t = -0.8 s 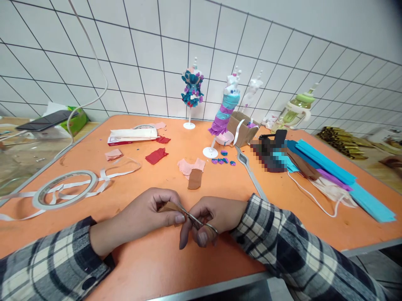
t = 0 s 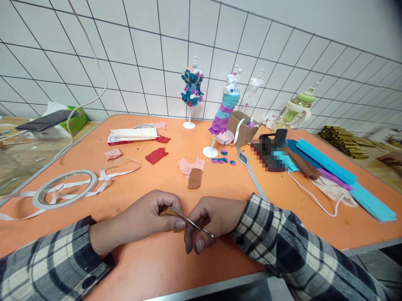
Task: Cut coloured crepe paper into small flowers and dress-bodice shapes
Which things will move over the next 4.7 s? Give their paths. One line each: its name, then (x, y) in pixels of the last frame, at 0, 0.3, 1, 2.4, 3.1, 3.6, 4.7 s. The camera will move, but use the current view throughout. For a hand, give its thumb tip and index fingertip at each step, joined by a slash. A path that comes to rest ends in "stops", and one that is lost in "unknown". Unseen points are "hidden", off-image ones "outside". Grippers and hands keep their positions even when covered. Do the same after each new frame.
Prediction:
small metal scissors: (193, 224) (194, 224) (192, 226) (202, 186) (211, 166) (213, 172) (199, 203)
brown crepe paper strip: (170, 212) (170, 214) (172, 216) (169, 200) (163, 201) (172, 195) (166, 181)
small brown crepe paper cutout: hidden hidden hidden (181, 192) (193, 177) (196, 177) (197, 177)
left hand: (187, 226)/(175, 224) (186, 229)/(174, 227) (187, 231)/(174, 230) (181, 189)/(179, 201) (176, 183)/(180, 177) (186, 200)/(182, 177) (175, 179)/(171, 184)
right hand: (191, 257)/(186, 253) (192, 253)/(185, 254) (188, 257)/(186, 254) (183, 196)/(184, 194) (203, 175)/(202, 169) (199, 175)/(200, 170) (184, 213)/(186, 220)

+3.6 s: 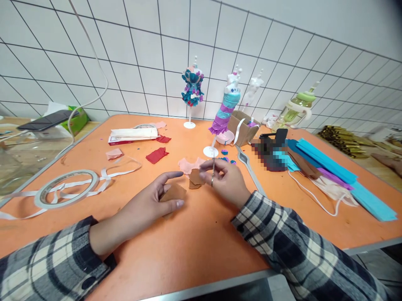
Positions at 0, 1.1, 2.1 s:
small metal scissors: (213, 171) (199, 203) (194, 211)
brown crepe paper strip: (173, 195) (166, 181) (176, 185)
left hand: (187, 200)/(182, 177) (176, 178)/(171, 184) (186, 195)/(180, 181)
right hand: (200, 175)/(200, 170) (185, 213)/(187, 220) (181, 242)/(185, 232)

